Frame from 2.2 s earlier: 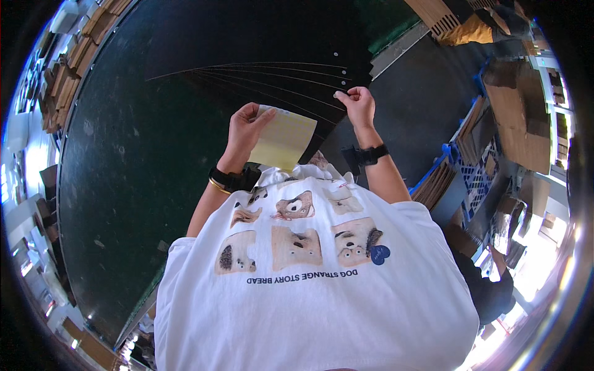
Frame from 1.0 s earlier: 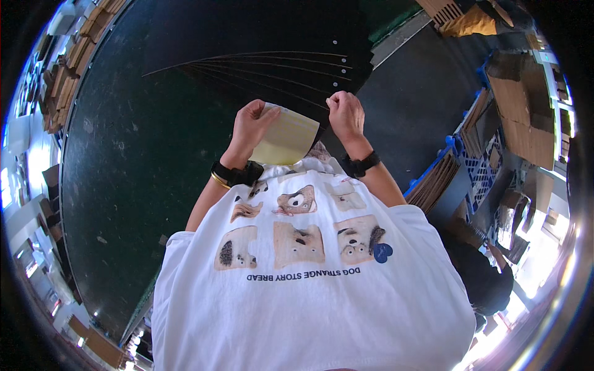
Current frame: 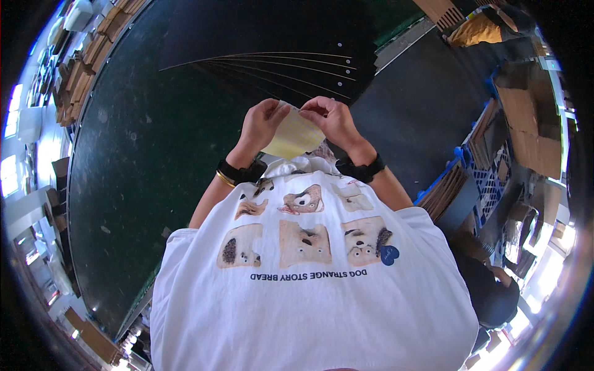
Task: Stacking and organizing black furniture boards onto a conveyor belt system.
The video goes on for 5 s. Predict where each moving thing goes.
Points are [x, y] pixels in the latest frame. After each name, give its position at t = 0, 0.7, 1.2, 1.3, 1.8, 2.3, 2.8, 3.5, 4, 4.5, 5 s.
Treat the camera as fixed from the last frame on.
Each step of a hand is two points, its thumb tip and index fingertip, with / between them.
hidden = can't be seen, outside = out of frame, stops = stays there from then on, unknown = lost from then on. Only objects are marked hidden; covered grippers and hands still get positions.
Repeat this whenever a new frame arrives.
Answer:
yellow sticker sheet: [293, 134] [289, 154] [287, 155] [288, 155] [293, 159] [298, 163] stops
left hand: [289, 109]/[285, 111] [278, 131]/[275, 134] [271, 132]/[268, 132] [272, 131]/[270, 131] [282, 136]/[282, 136] [288, 138]/[286, 141] [283, 138]/[282, 139] [291, 143]/[291, 140] [293, 143]/[291, 143] [286, 141]/[284, 141] [289, 146]/[290, 144]
right hand: [304, 114]/[304, 111] [329, 110]/[334, 111] [330, 107]/[338, 123] [330, 108]/[338, 123] [297, 137]/[298, 132] [309, 132]/[313, 129] [326, 122]/[329, 117] [300, 141]/[301, 136] [311, 130]/[315, 126] [320, 135]/[319, 127] [299, 142]/[299, 137]

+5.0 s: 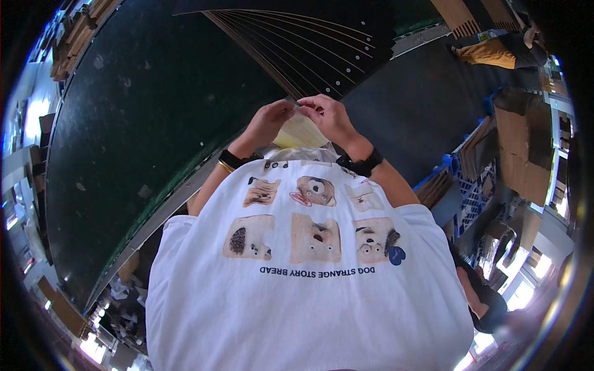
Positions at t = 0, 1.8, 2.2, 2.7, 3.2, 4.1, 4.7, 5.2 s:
yellow sticker sheet: [299, 132] [197, 101] stops
left hand: [291, 113]/[293, 111] [271, 105]/[274, 85] [288, 120]/[308, 95] [291, 119]/[308, 96] [293, 119]/[309, 96] [293, 119]/[308, 95] [288, 113]/[297, 86] [323, 81]/[312, 62]
right hand: [304, 109]/[304, 104] [328, 109]/[342, 97] [330, 106]/[345, 97] [323, 103]/[324, 104] [320, 95]/[327, 96] [330, 123]/[326, 97] [361, 89]/[357, 78] [402, 21]/[397, 16]

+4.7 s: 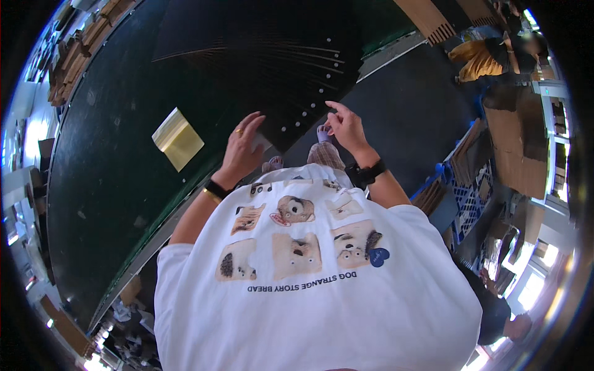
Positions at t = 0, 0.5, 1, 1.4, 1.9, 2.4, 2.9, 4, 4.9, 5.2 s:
bunch of black boards: [255, 19] [255, 19] [250, 22] [256, 22] [259, 26] [262, 31] [268, 30] [273, 36] stops
left hand: [259, 146]/[264, 120] [289, 112]/[277, 94] [304, 84]/[295, 81] [305, 67]/[300, 70] [309, 62]/[303, 71] [310, 65]/[305, 72] [320, 86]/[313, 82] [322, 107]/[309, 93] [329, 103]/[316, 89] [329, 102]/[318, 89]
right hand: [330, 115]/[326, 104] [371, 36]/[366, 31] outside outside outside [324, 1]/outside outside [335, 2]/[334, 1] [335, 16]/[335, 8] [336, 14]/[335, 13]

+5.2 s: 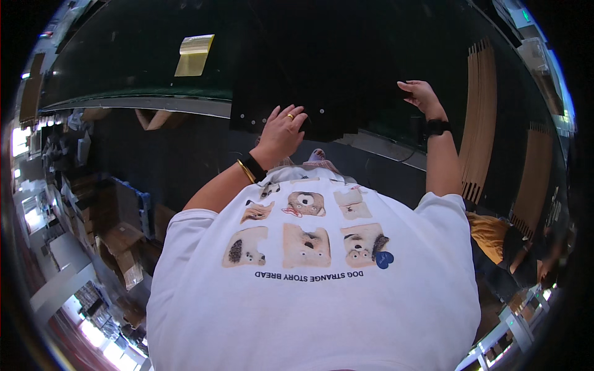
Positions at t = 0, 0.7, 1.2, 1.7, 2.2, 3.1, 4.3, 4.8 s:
bunch of black boards: [325, 48] [330, 32] [314, 8] [283, 14] [312, 39] [315, 47] [306, 40] [300, 66]
left hand: [301, 132]/[304, 115] [236, 89]/[235, 80] outside outside outside outside [197, 1]/outside [135, 53]/[144, 45]
right hand: [398, 81]/[402, 82] [430, 65]/[435, 64] [426, 59]/[435, 56] [392, 106]/[400, 97] [357, 109]/[390, 109] [361, 115]/[389, 112] [346, 128]/[370, 119] [357, 182]/[379, 162]

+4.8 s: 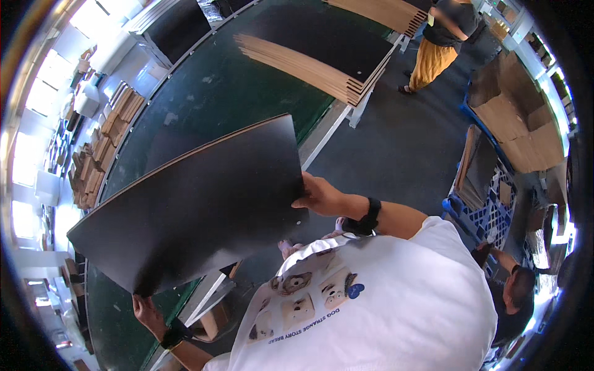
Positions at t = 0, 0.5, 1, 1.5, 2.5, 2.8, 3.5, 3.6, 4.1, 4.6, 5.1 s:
bunch of black boards: [200, 206] [287, 142] [376, 96] [366, 59] [313, 38] [313, 42] [313, 38] [311, 38] [316, 42] [320, 50] [319, 51]
left hand: [137, 294]/[136, 287] [129, 212]/[130, 204] [226, 68]/[228, 68] [256, 34]/[255, 40] [255, 38]/[255, 40] [253, 48]/[255, 50] [255, 44]/[246, 50] [255, 44]/[247, 51] [264, 43]/[251, 48] [267, 46]/[257, 53] [258, 48]/[258, 55]
right hand: [293, 203]/[284, 179] [392, 177]/[387, 157] [448, 164]/[446, 149] [437, 118]/[437, 111] [374, 61]/[377, 58] [370, 58]/[376, 57] [366, 55]/[373, 55] [365, 56]/[371, 55] [362, 61]/[368, 62] [362, 60]/[367, 69] [361, 62]/[372, 75]

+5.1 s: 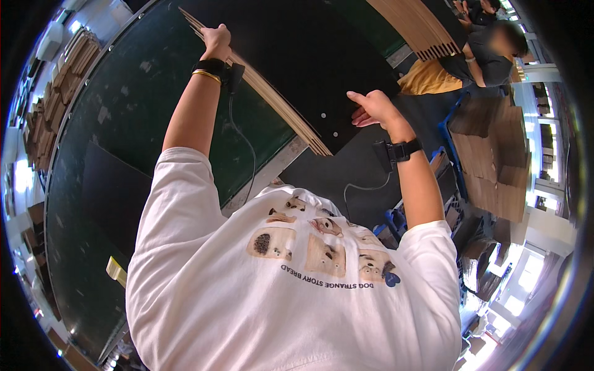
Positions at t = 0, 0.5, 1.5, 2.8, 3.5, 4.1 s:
bunch of black boards: [299, 54] [285, 45] [287, 41] stops
right hand: [349, 94]/[357, 111] [359, 86]/[365, 104] [359, 56]/[371, 63] stops

